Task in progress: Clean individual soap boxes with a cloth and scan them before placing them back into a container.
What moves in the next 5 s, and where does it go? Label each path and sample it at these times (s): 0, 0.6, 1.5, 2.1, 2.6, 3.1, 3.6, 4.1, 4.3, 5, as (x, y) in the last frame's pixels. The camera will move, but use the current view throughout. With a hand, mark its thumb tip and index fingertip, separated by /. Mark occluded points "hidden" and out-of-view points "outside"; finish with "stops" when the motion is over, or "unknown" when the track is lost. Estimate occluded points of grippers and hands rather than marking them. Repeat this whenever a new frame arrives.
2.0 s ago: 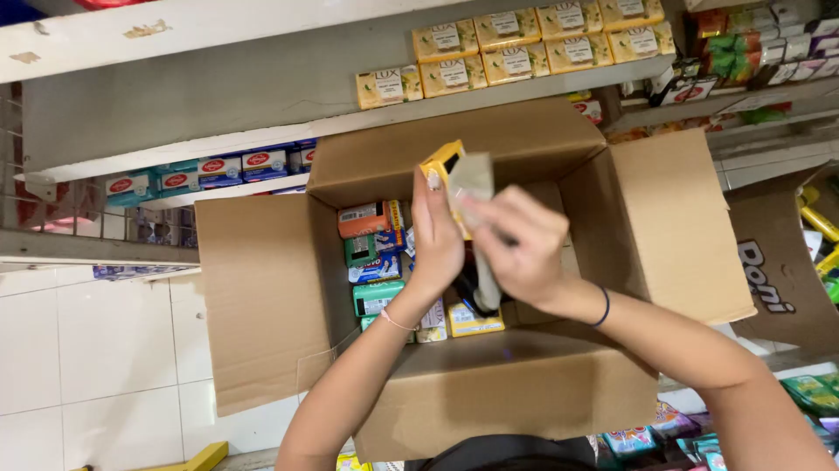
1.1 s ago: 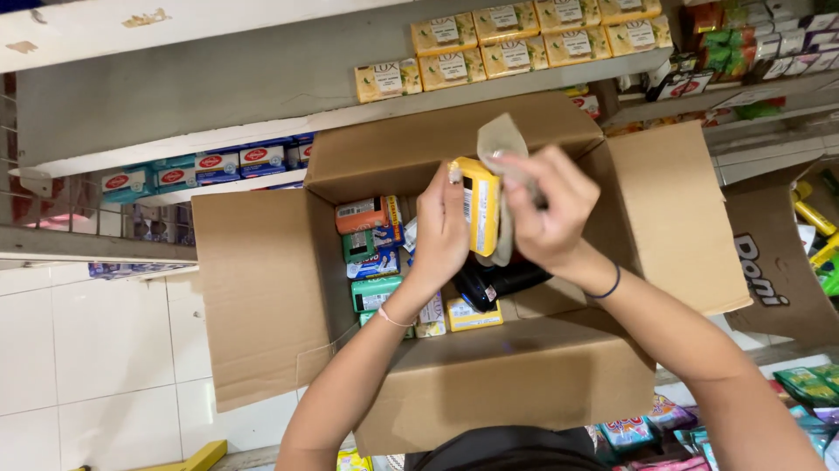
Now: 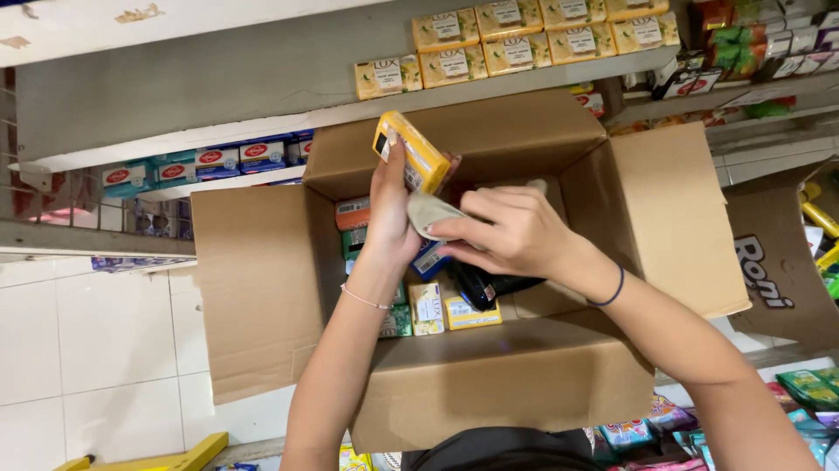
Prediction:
yellow Lux soap box: (412, 153) (409, 155) (364, 143) (406, 141) (402, 142) (440, 138) (463, 141) (457, 159) (454, 168) hidden
grey cloth: (439, 216) (490, 178) (449, 299) (465, 304) stops
red patterned cloth: (478, 187) (478, 187) (478, 187) (461, 225) (523, 156) (457, 193) (471, 208) (489, 206) (498, 181) (506, 175)
left hand: (390, 140)/(418, 140) (392, 145)/(415, 136) (346, 135)/(348, 113) (375, 131)/(391, 98) (383, 129)/(366, 87) (411, 143)/(432, 111) (435, 157)/(461, 129) (456, 171)/(479, 143) (435, 161)/(451, 117) (496, 207)/(484, 148)
right hand: (443, 249)/(440, 229) (480, 186)/(480, 177) (449, 288)/(426, 287) (483, 242)/(484, 215) (522, 167)/(510, 114) (443, 240)/(468, 163) (481, 194)/(499, 148) (491, 183)/(499, 143) (493, 181)/(499, 136) (500, 174)/(516, 131)

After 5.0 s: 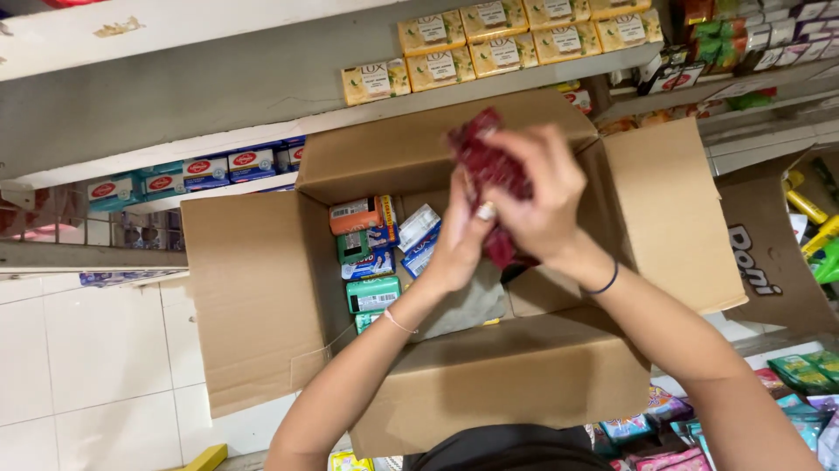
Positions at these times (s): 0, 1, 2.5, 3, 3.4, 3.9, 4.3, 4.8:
yellow Lux soap box: hidden hidden (445, 195) (443, 196) (443, 178) (428, 184) (451, 219) (398, 156)
red patterned cloth: (493, 177) (492, 184) (489, 195) (483, 204) (490, 187) (487, 185) (520, 210) (453, 214)
left hand: (484, 209)/(471, 150) (487, 206)/(476, 153) (422, 164)/(454, 164) (435, 163)/(450, 154) (447, 176)/(465, 152) (430, 162)/(443, 163) (473, 211)/(470, 193) (393, 146)/(412, 128)
right hand: (487, 176)/(501, 133) (488, 176)/(501, 132) (490, 169)/(511, 131) (488, 171)/(508, 133) (473, 177)/(496, 133) (469, 177)/(489, 128) (489, 192)/(473, 155) (440, 240)/(424, 216)

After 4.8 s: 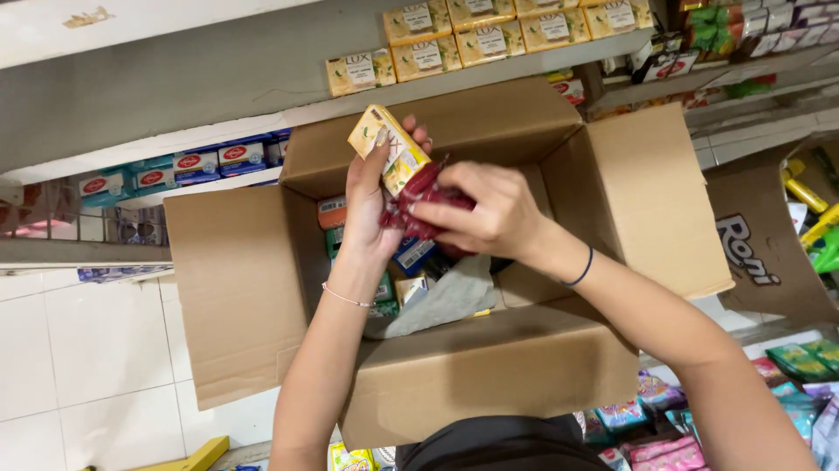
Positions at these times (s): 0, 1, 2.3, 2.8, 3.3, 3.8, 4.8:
yellow Lux soap box: (391, 152) (350, 166) (375, 161) (380, 166) (370, 147) (367, 138) (352, 43)
red patterned cloth: (430, 209) (433, 192) (431, 216) stops
black barcode scanner: (496, 264) (496, 264) (444, 275) (490, 226) (445, 299) (469, 283) (469, 283)
left hand: (385, 141)/(404, 122) (337, 143)/(353, 142) (333, 129)/(370, 91) (354, 133)/(397, 102) (360, 142)/(328, 118) (365, 135)/(321, 108) (420, 150)/(366, 101)
right hand: (434, 235)/(416, 212) (452, 221)/(438, 197) (493, 280)/(464, 253) (545, 247)/(483, 221) (487, 301)/(445, 286) (403, 181)/(413, 129) (369, 35)/(366, 16)

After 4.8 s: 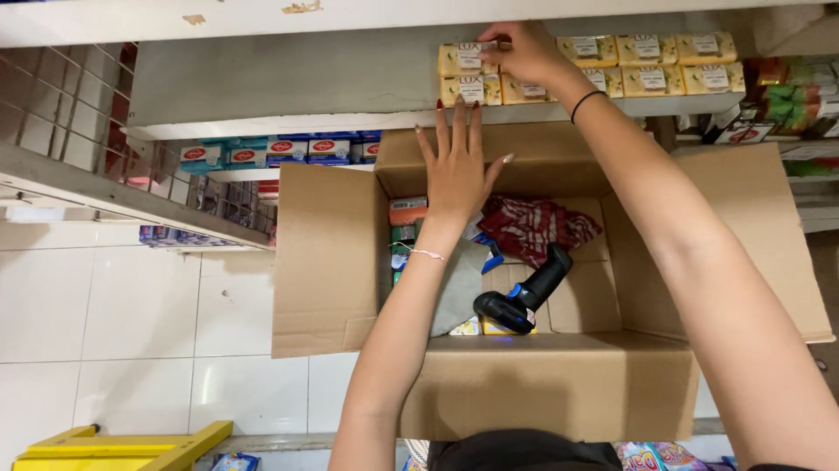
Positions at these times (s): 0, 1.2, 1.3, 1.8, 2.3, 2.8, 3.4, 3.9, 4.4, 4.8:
yellow Lux soap box: (468, 58) hidden hidden hidden hidden hidden hidden (484, 42) stops
yellow Lux soap box: (467, 327) (467, 327) (467, 327) (467, 327) (468, 311) (485, 188) (458, 137) (467, 134) (518, 144) (511, 151)
grey cloth: (458, 281) (458, 276) (463, 269) (511, 232) (511, 232) (511, 232) (505, 237) (518, 201) (570, 131) (559, 137)
left hand: (507, 156)/(473, 104) (465, 122)/(461, 122) (470, 125)/(464, 127) (476, 132)/(462, 143) (483, 133)/(470, 144) (457, 102)/(483, 112) (443, 119)/(475, 117) (440, 118)/(454, 88) (535, 189)/(501, 98) (526, 194)/(509, 117)
right hand: (478, 56)/(479, 41) (486, 272)/(468, 269) (506, 259)/(497, 258) (478, 292)/(469, 285) (456, 290)/(453, 285) (486, 196)/(489, 172) (517, 214)/(539, 211) (532, 193)/(527, 189) (590, 150)/(594, 99) (537, 169)/(542, 135)

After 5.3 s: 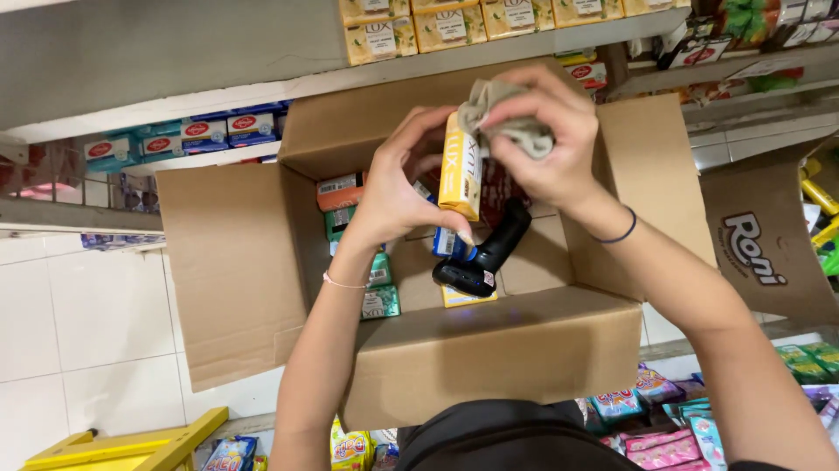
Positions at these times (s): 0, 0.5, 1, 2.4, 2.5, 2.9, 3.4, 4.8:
yellow Lux soap box: (460, 165) (464, 168) (454, 165) (436, 150) (441, 155) (439, 155) (441, 154) (455, 195)
grey cloth: (506, 118) (514, 135) (505, 137) (476, 192) (484, 202) (492, 177) (492, 172) (467, 159)
left hand: (474, 234)/(460, 110) (472, 239)/(467, 110) (469, 233)/(455, 110) (447, 213)/(430, 97) (446, 224)/(436, 105) (447, 202)/(437, 110) (450, 199)/(441, 116) (454, 212)/(460, 127)
right hand: (498, 137)/(492, 120) (489, 167)/(490, 149) (483, 168)/(484, 154) (468, 212)/(471, 200) (470, 225)/(475, 213) (480, 199)/(486, 187) (480, 190)/(497, 165) (475, 194)/(464, 175)

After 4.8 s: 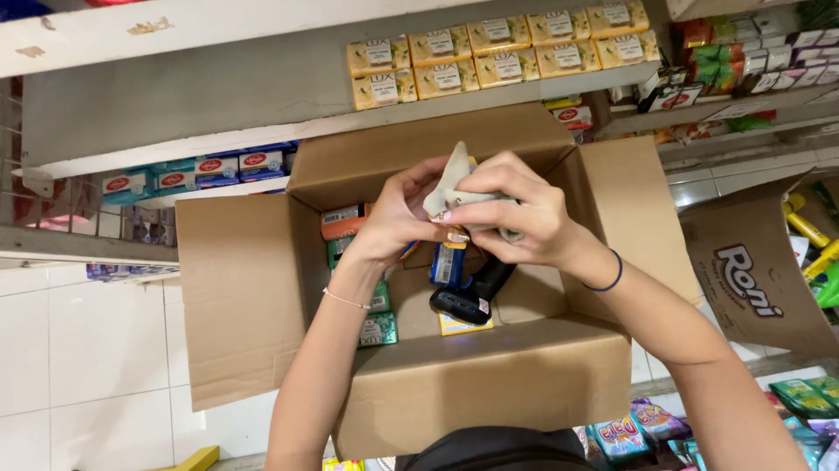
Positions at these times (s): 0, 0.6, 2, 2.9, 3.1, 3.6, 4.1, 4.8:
yellow Lux soap box: (454, 222) (452, 203) (435, 201) (427, 178) (425, 178) (425, 186) (411, 164) (455, 213)
grey cloth: (463, 190) (479, 198) (489, 146) (460, 221) (486, 147) (469, 169) (483, 146) (469, 188)
left hand: (453, 238)/(458, 161) (454, 251)/(456, 160) (425, 248)/(441, 154) (409, 204)/(430, 132) (416, 202)/(432, 138) (416, 191)/(445, 153) (369, 168)/(417, 128) (433, 180)/(442, 209)
right hand: (472, 222)/(461, 203) (468, 228)/(462, 225) (491, 172)/(479, 169) (464, 234)/(460, 234) (475, 176)/(474, 177) (460, 210)/(457, 213) (482, 164)/(480, 153) (442, 238)/(457, 195)

